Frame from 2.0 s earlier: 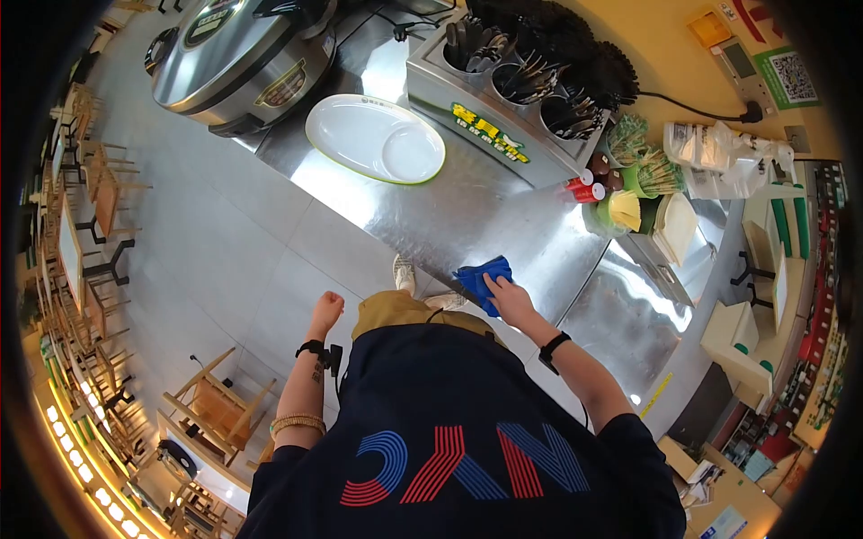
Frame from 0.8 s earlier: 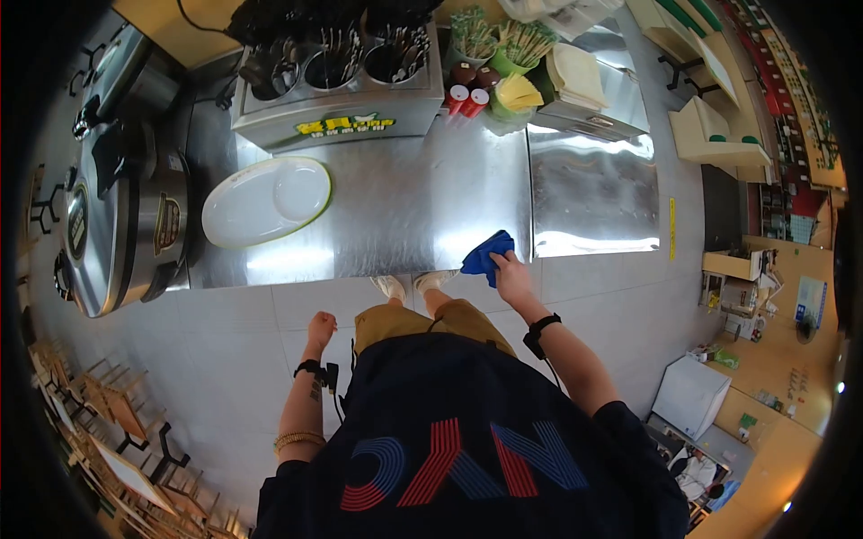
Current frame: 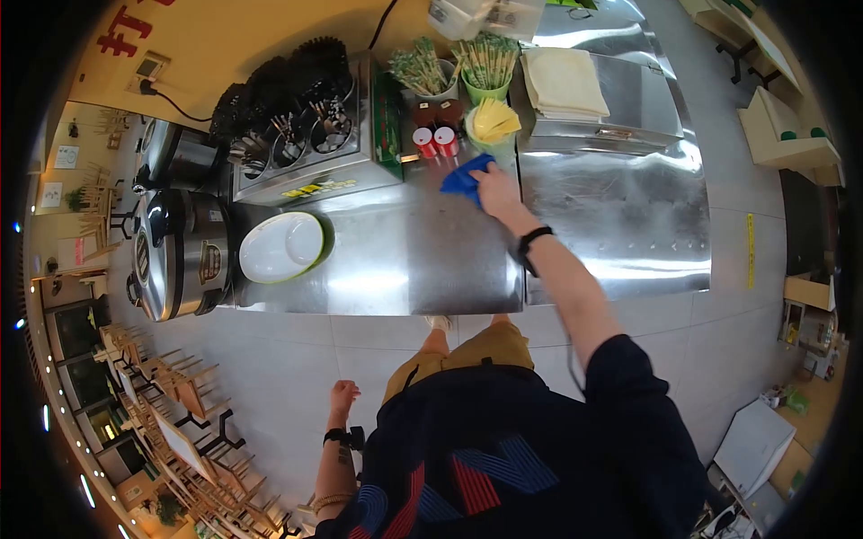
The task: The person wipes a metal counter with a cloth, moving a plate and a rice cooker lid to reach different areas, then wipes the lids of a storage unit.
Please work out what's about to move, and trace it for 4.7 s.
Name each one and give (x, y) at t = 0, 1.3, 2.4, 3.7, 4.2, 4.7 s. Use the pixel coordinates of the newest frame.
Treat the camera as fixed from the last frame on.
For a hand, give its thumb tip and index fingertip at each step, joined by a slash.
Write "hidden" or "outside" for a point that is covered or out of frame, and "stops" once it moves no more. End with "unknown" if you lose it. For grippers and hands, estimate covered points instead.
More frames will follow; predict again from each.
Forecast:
blue cleaning cloth: (467, 179) (528, 203) (568, 189) (565, 246) (631, 230) (552, 148)
left hand: (351, 382)/(353, 383) (423, 417)/(426, 417) (436, 397)/(438, 398) (453, 409)/(454, 408) (446, 356)/(445, 358) (523, 298)/(504, 297)
right hand: (482, 188)/(473, 177) (528, 207)/(522, 188) (562, 206)/(563, 182) (567, 262)/(564, 234) (627, 240)/(635, 219) (552, 166)/(542, 146)

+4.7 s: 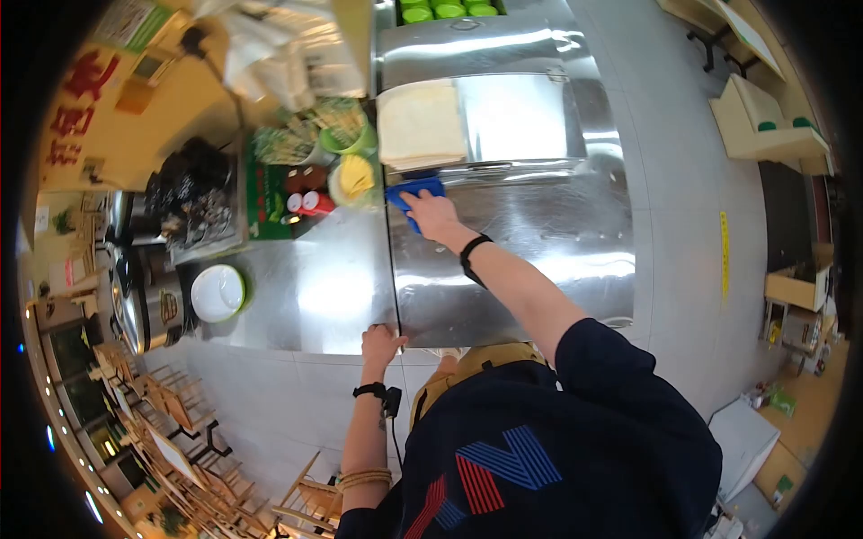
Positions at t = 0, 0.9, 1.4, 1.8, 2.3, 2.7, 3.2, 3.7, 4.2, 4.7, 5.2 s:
blue cleaning cloth: (414, 197) (486, 207) (418, 332) (407, 207) (432, 329) (420, 305) (591, 183) (498, 288) (538, 193) (522, 233) (427, 335)
right hand: (413, 216)/(404, 196) (486, 219)/(484, 197) (437, 345)/(419, 338) (415, 225)/(410, 205) (446, 348)/(431, 330) (434, 316)/(421, 307) (607, 189)/(598, 172) (512, 299)/(505, 290) (535, 205)/(543, 196) (532, 241)/(528, 225) (439, 352)/(428, 338)

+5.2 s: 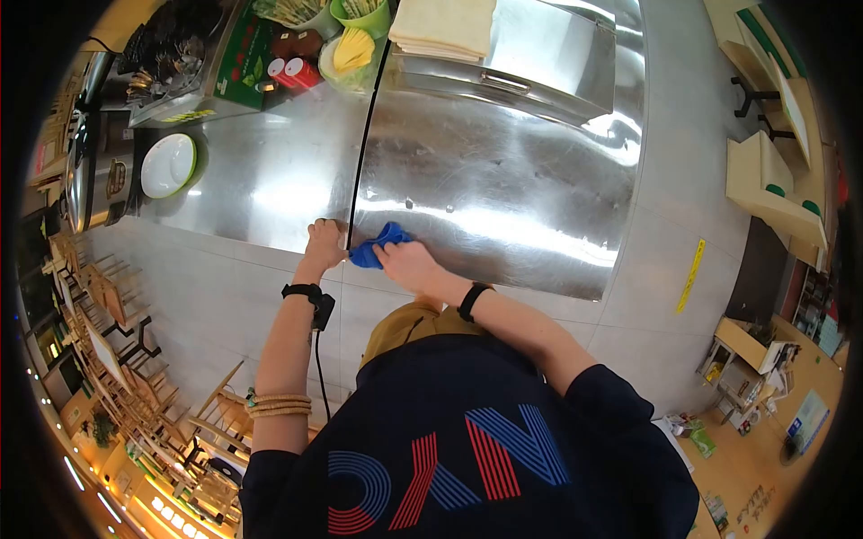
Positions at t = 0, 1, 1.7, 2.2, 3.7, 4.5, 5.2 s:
blue cleaning cloth: (379, 245) (516, 251) (625, 154) (571, 214) (507, 196) (380, 241) (539, 252)
left hand: (349, 259)/(337, 232) (350, 260)/(341, 234) (349, 261)/(336, 234) (348, 262)/(335, 237) (349, 258)/(327, 242) (349, 256)/(330, 247) (366, 255)/(343, 255)
right hand: (387, 268)/(379, 249) (525, 270)/(520, 253) (629, 163)/(635, 146) (567, 235)/(565, 212) (512, 207)/(514, 186) (388, 259)/(374, 251) (545, 270)/(542, 255)

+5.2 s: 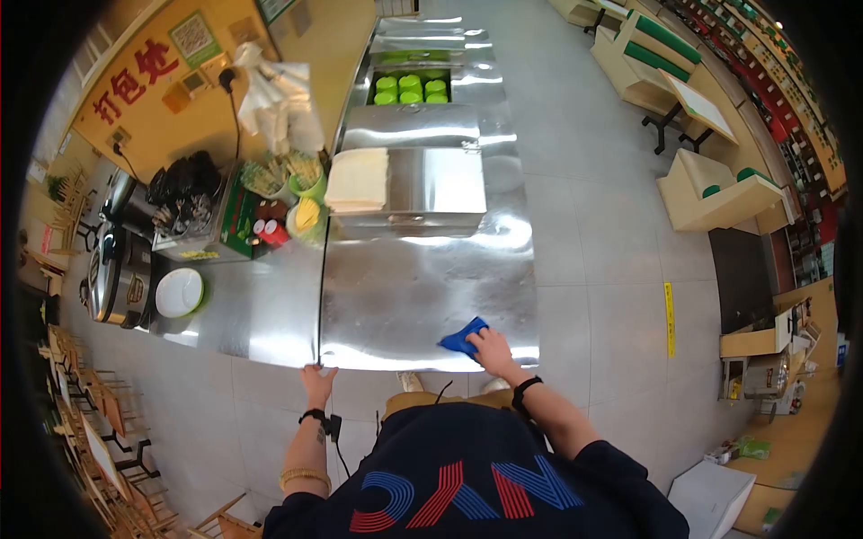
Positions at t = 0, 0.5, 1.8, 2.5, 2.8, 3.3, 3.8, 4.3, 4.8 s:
blue cleaning cloth: (465, 338) (512, 335) (490, 235) (477, 113) (466, 85) (423, 124) (342, 147) (349, 122) (409, 142)
left hand: (336, 368)/(319, 369) (604, 280)/(600, 274) (649, 80)/(647, 79) (442, 216)/(448, 234) (445, 233)/(452, 246) (448, 221)/(458, 228) stops
right hand: (475, 352)/(468, 340) (519, 345)/(511, 340) (503, 234)/(492, 235) (484, 110)/(475, 110) (471, 84)/(462, 80) (429, 120)/(418, 123) (344, 142)/(332, 140) (352, 117)/(345, 112) (420, 139)/(406, 136)

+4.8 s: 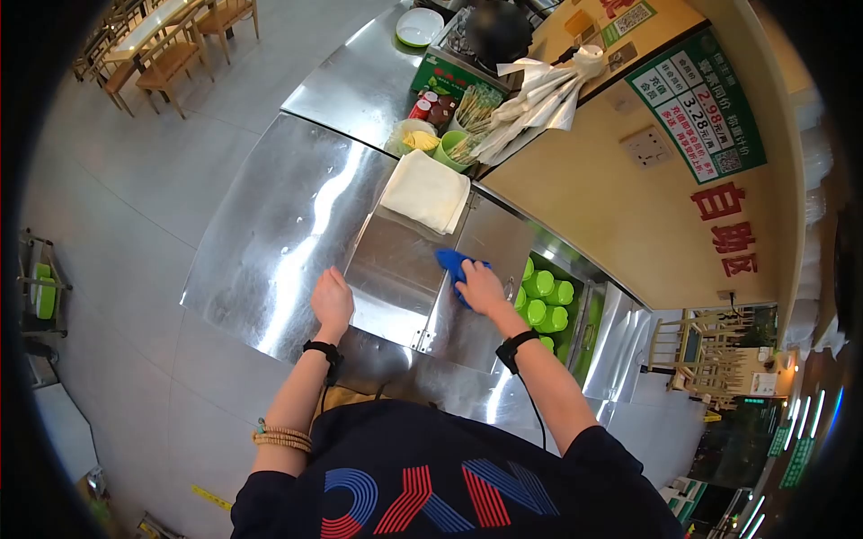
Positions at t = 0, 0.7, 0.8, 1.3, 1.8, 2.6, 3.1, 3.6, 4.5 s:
blue cleaning cloth: (458, 269) (456, 265) (471, 242) (471, 220) (436, 317) (511, 232) (502, 316) (470, 344) (471, 294)
left hand: (335, 269)/(335, 281) (340, 269)/(338, 285) (340, 270)/(338, 286) (341, 269)/(338, 286) (341, 270)/(336, 288) (339, 271)/(334, 286) (340, 273)/(336, 287) (338, 274)/(333, 289) (329, 302)/(326, 307)
right hand: (458, 285)/(467, 269) (463, 274)/(471, 264) (476, 244)/(485, 236) (477, 223)/(485, 216) (444, 316)/(450, 305) (517, 235)/(524, 226) (504, 323)/(515, 316) (469, 358)/(481, 347) (466, 308)/(479, 292)

